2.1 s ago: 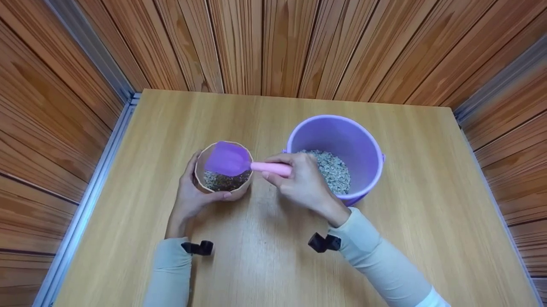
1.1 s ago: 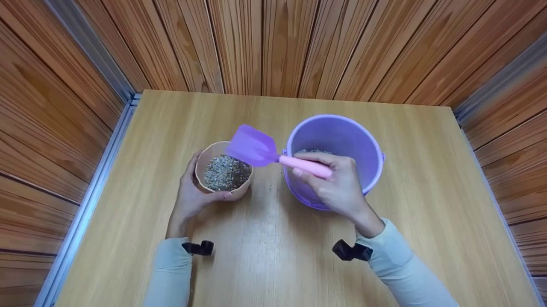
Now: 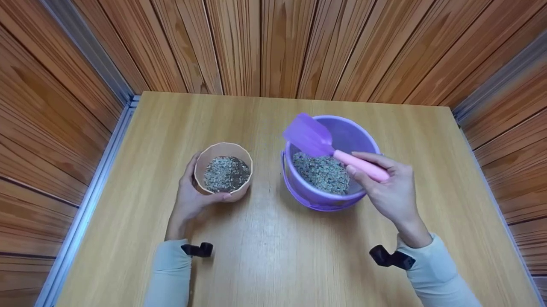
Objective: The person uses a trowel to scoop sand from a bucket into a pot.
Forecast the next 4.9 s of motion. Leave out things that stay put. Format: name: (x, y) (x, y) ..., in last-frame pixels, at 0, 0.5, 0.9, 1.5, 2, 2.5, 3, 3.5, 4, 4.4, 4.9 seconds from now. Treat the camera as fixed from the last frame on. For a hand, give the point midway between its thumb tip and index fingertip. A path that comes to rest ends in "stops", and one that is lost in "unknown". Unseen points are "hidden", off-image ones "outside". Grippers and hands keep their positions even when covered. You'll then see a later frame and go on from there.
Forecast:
purple trowel with pink handle: (328, 150) (352, 150) (361, 153) (364, 157) (367, 159) (367, 160) (366, 160) stops
right hand: (354, 163) (375, 162) (383, 164) (386, 168) stops

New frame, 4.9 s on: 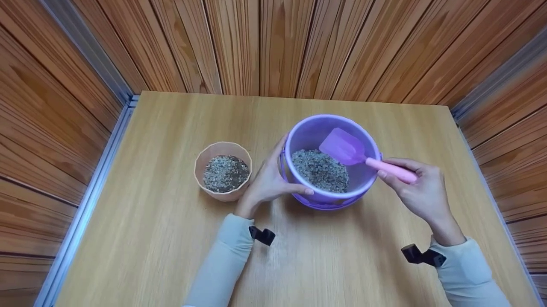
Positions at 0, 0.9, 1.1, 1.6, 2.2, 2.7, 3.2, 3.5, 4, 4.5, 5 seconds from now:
purple trowel with pink handle: (362, 159) (352, 156) (351, 155) (347, 153) (338, 157) (333, 161) (330, 164) stops
right hand: (384, 168) (362, 159) (361, 157) (358, 158) (355, 158) (351, 163) (347, 166) stops

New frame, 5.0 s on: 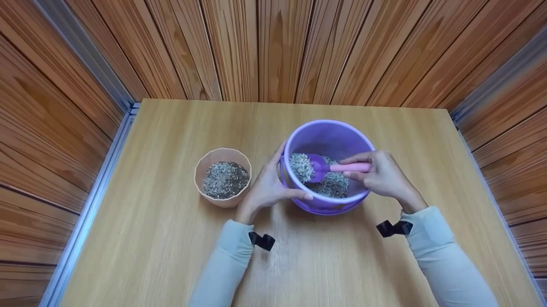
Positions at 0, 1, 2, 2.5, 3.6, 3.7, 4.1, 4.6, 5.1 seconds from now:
purple trowel with pink handle: (327, 168) (339, 167) (352, 163) stops
right hand: (345, 170) (363, 173) (381, 172) stops

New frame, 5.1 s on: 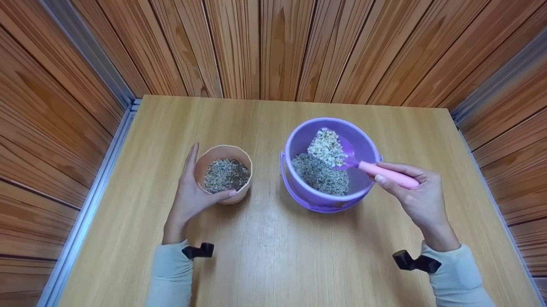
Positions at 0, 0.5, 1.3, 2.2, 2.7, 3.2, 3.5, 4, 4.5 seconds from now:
purple trowel with pink handle: (353, 162) (353, 162) (353, 162) (331, 158) (305, 159) (282, 158) (272, 160) (262, 163) (257, 165)
right hand: (382, 171) (382, 171) (382, 171) (359, 168) (332, 167) (306, 165) (295, 166) (283, 168) (274, 169)

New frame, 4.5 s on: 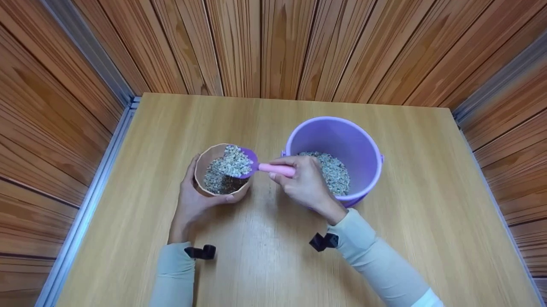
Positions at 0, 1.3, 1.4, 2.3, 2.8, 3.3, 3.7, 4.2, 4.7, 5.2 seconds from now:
purple trowel with pink handle: (255, 166) (252, 167) (253, 167) (252, 164) (254, 162) (251, 163) (257, 162) (283, 159) (316, 154) (344, 155)
right hand: (272, 170) (268, 173) (267, 173) (266, 172) (269, 171) (271, 171) (279, 170) (306, 169) (342, 165) (369, 166)

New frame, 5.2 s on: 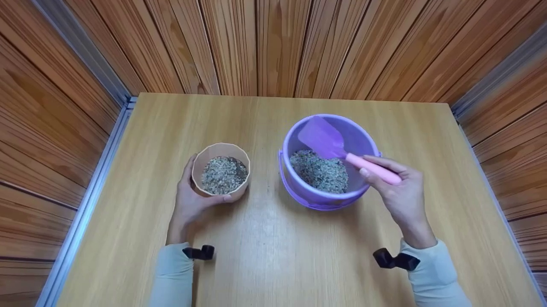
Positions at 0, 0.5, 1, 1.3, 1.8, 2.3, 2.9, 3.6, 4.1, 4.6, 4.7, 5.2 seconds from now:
purple trowel with pink handle: (341, 153) (352, 160) (352, 161) (350, 161) (351, 161) (351, 162) (359, 160) (352, 167) (350, 165) (346, 167) (345, 167) (339, 168)
left hand: (216, 175) (216, 174) (213, 169) (232, 162) (289, 163) (303, 160) stops
right hand: (367, 164) (375, 171) (374, 172) (373, 173) (374, 173) (374, 173) (374, 165) (362, 169) (359, 161) (358, 164) (357, 164) (353, 167)

